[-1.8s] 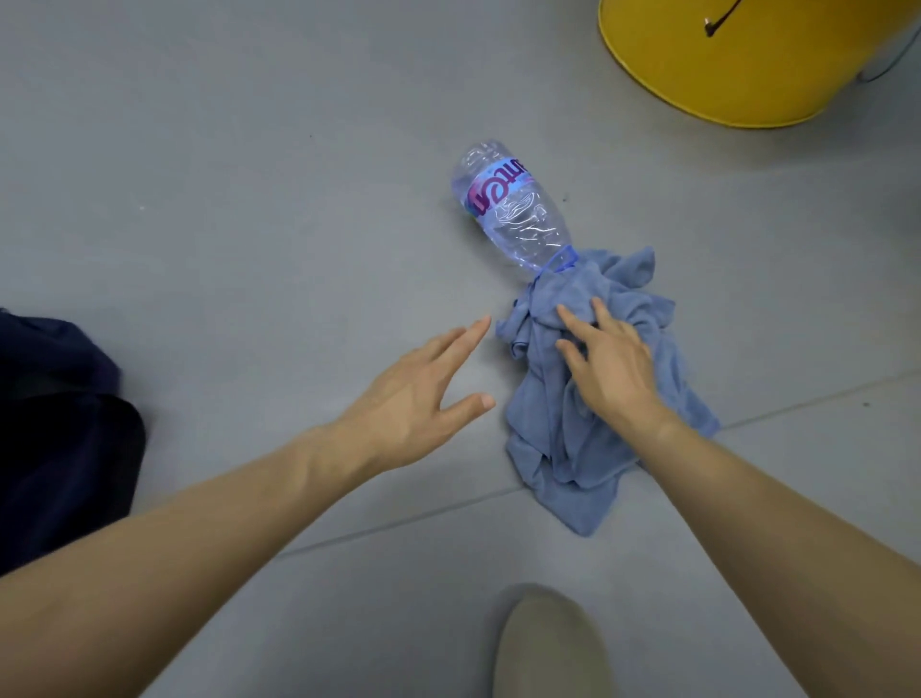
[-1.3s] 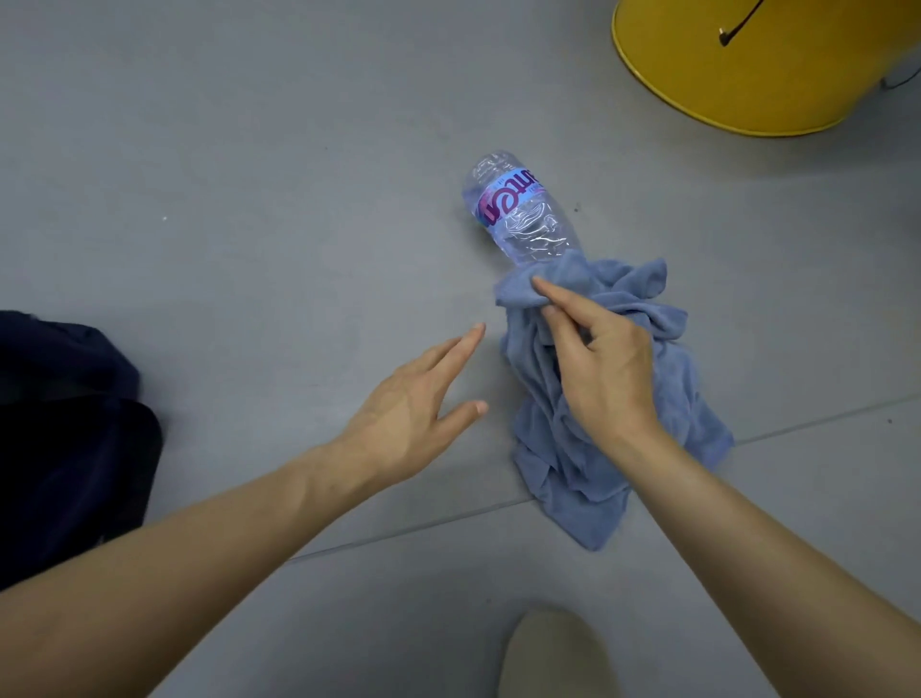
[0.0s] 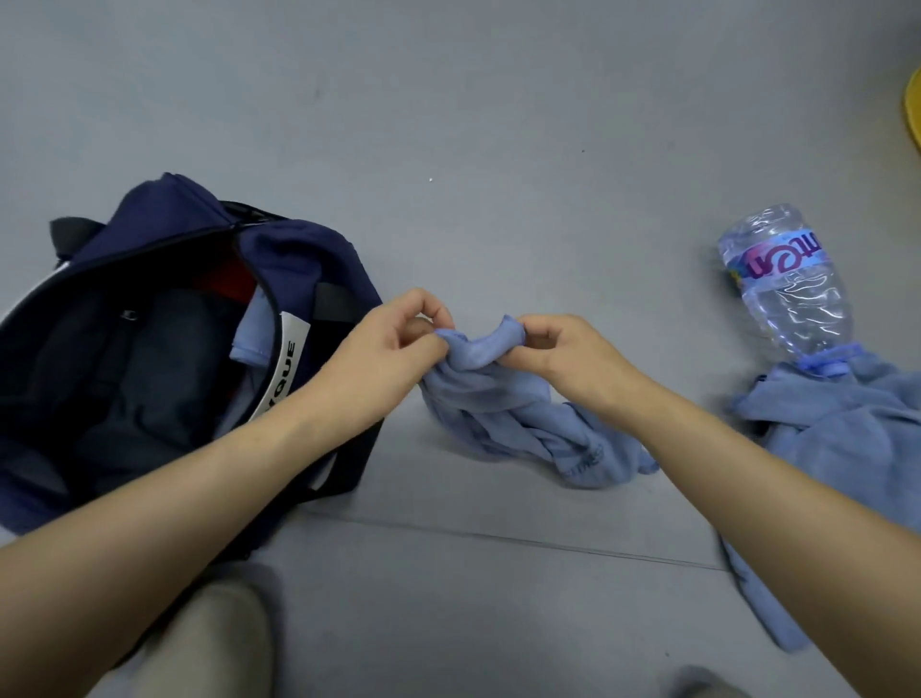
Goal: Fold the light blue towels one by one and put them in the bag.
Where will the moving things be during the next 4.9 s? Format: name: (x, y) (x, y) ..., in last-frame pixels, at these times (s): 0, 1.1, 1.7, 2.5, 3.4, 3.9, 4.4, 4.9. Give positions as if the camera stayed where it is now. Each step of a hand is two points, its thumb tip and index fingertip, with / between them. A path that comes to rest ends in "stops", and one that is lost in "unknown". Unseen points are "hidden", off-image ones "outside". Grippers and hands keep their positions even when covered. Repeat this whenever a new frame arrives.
light blue towel: (518, 417) (639, 250) hidden hidden (540, 354) (520, 432) (550, 339) (538, 330)
left hand: (451, 341)/(449, 342) outside unknown
right hand: (499, 346)/(494, 358) (841, 162)/(819, 157) unknown

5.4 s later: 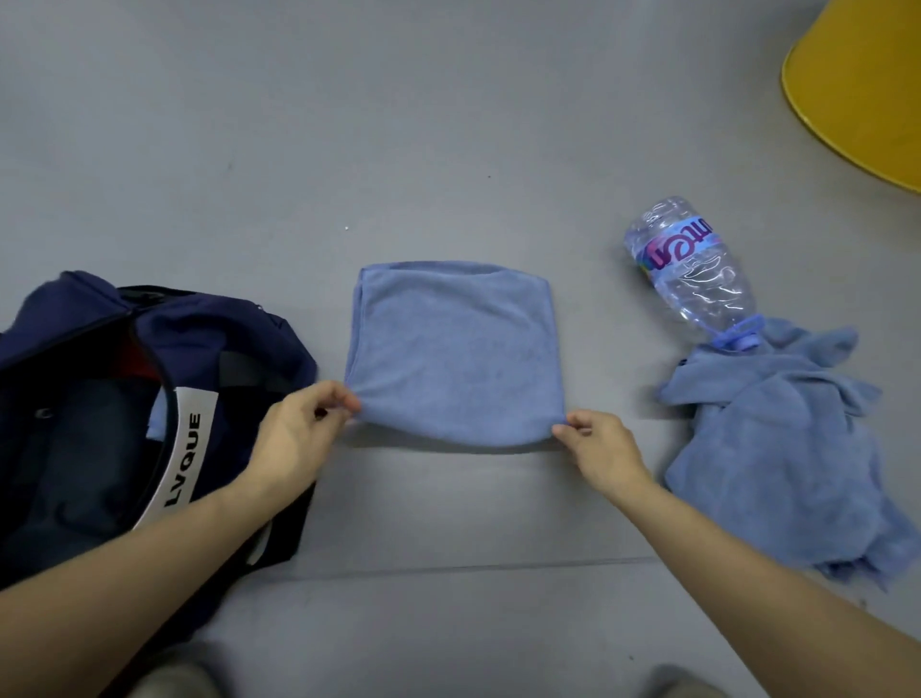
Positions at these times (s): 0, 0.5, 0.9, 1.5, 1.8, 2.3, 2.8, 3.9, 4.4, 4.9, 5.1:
light blue towel: (456, 354) (441, 215) hidden hidden outside (454, 237) (459, 231) (454, 500) (461, 453) (462, 437) (460, 434)
left hand: (341, 412)/(353, 409) (140, 50)/outside unknown
right hand: (552, 430)/(556, 441) (736, 62)/(732, 48) unknown

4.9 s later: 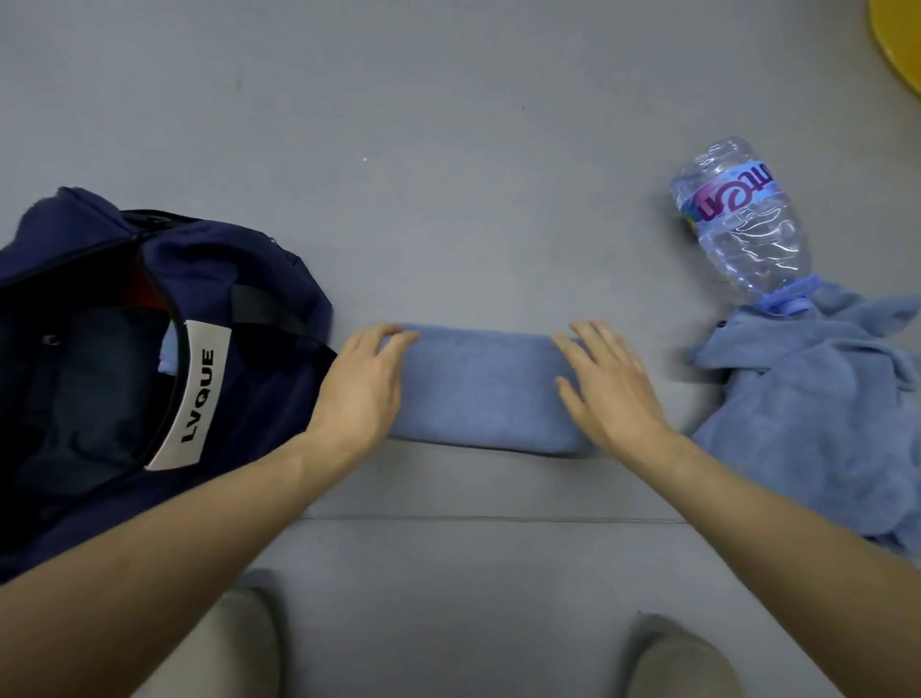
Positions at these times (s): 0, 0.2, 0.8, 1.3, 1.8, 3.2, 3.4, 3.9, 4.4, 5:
light blue towel: (482, 389) (479, 386) (472, 411) (471, 414) (470, 416) (470, 394) (472, 391) (472, 390) (470, 405) (460, 415)
left hand: (388, 368)/(407, 334) (387, 472)/(426, 422) (435, 409)/(430, 354) (397, 518)/(442, 474) (422, 556)/(438, 523) (438, 444)/(431, 436) (441, 443)/(436, 425) (428, 515)/(453, 450) (431, 464)/(439, 448) (438, 445)/(431, 426)
right hand: (566, 381)/(566, 344) (546, 419)/(543, 386) (494, 570)/(499, 511) (494, 522)/(473, 471) (499, 551)/(492, 524) (512, 474)/(483, 450) (494, 497)/(484, 447) (508, 483)/(486, 437) (507, 491)/(490, 452) (500, 494)/(481, 435)

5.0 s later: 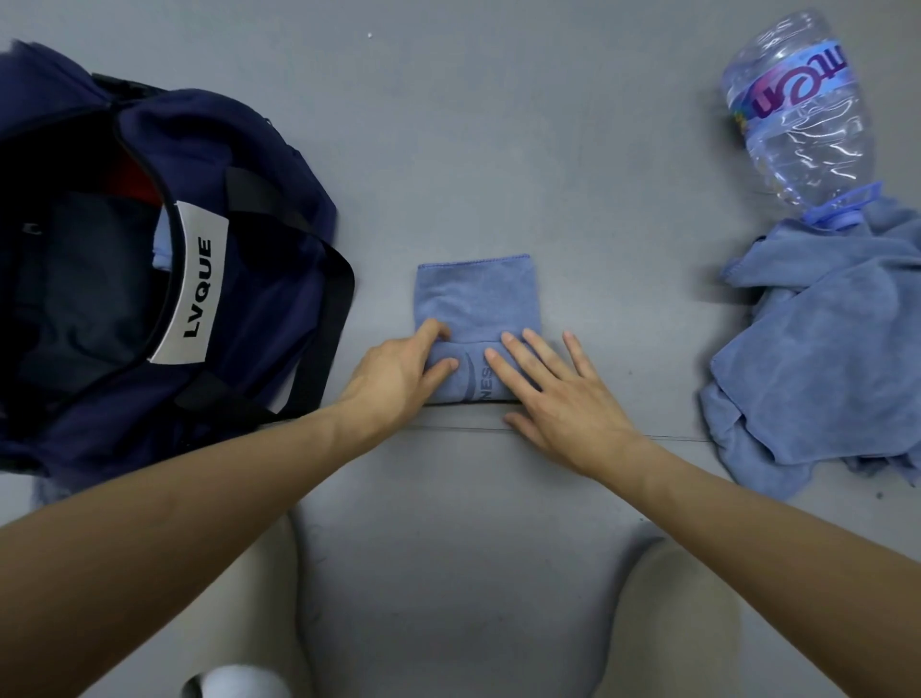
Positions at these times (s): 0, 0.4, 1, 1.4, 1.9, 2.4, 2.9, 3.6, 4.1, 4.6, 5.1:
light blue towel: (475, 328) (476, 323) (477, 342) (476, 349) (461, 363) (447, 384) (433, 356) outside (122, 330) (172, 328) (176, 325)
left hand: (451, 357)/(444, 339) (449, 412)/(472, 348) (438, 371)/(450, 344) (441, 330)/(429, 311) (435, 325)/(420, 292) (422, 372)/(428, 329) (438, 341)/(429, 283) (44, 272)/(34, 195) (163, 356)/(163, 280) (196, 377)/(222, 318) (205, 365)/(205, 300)
right hand: (512, 409)/(496, 349) (520, 407)/(498, 346) (527, 405)/(507, 351) (518, 346)/(513, 298) (484, 388)/(451, 346) (457, 432)/(440, 360) (459, 400)/(435, 336) (126, 242)/(82, 192) (153, 325)/(165, 261) (121, 318)/(151, 261) (142, 332)/(140, 248)

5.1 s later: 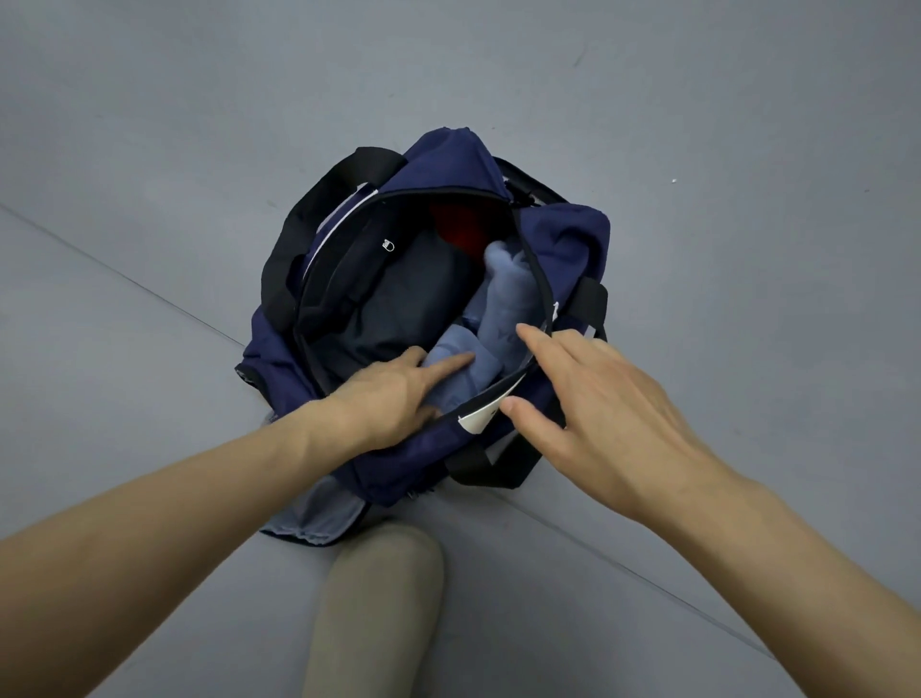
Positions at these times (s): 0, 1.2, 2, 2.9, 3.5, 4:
left hand: (446, 404)/(472, 349) (501, 278)/(500, 261) (772, 333)/(820, 284) outside unknown
right hand: (504, 393)/(517, 318) (523, 405)/(535, 325) outside outside unknown

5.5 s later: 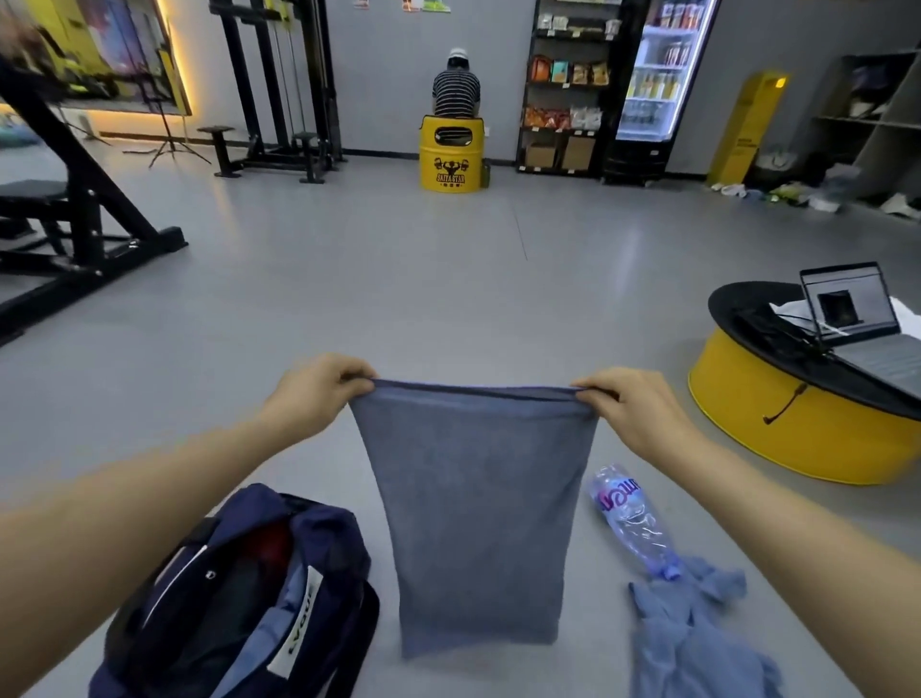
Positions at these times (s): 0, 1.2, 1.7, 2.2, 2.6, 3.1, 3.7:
light blue towel: (475, 511) (445, 620) (440, 621) (441, 576) (447, 584) (460, 600) (459, 589)
left hand: (363, 383)/(374, 388) outside (374, 625)/(382, 634) (378, 502)/(381, 502) (407, 662)/(409, 625) outside/(421, 667) (385, 677)/(405, 651)
right hand: (581, 393)/(568, 389) outside/(517, 696) (533, 684)/(531, 697) (493, 504)/(497, 504) (498, 694)/(494, 641) outside/(492, 663) (497, 665)/(494, 662)

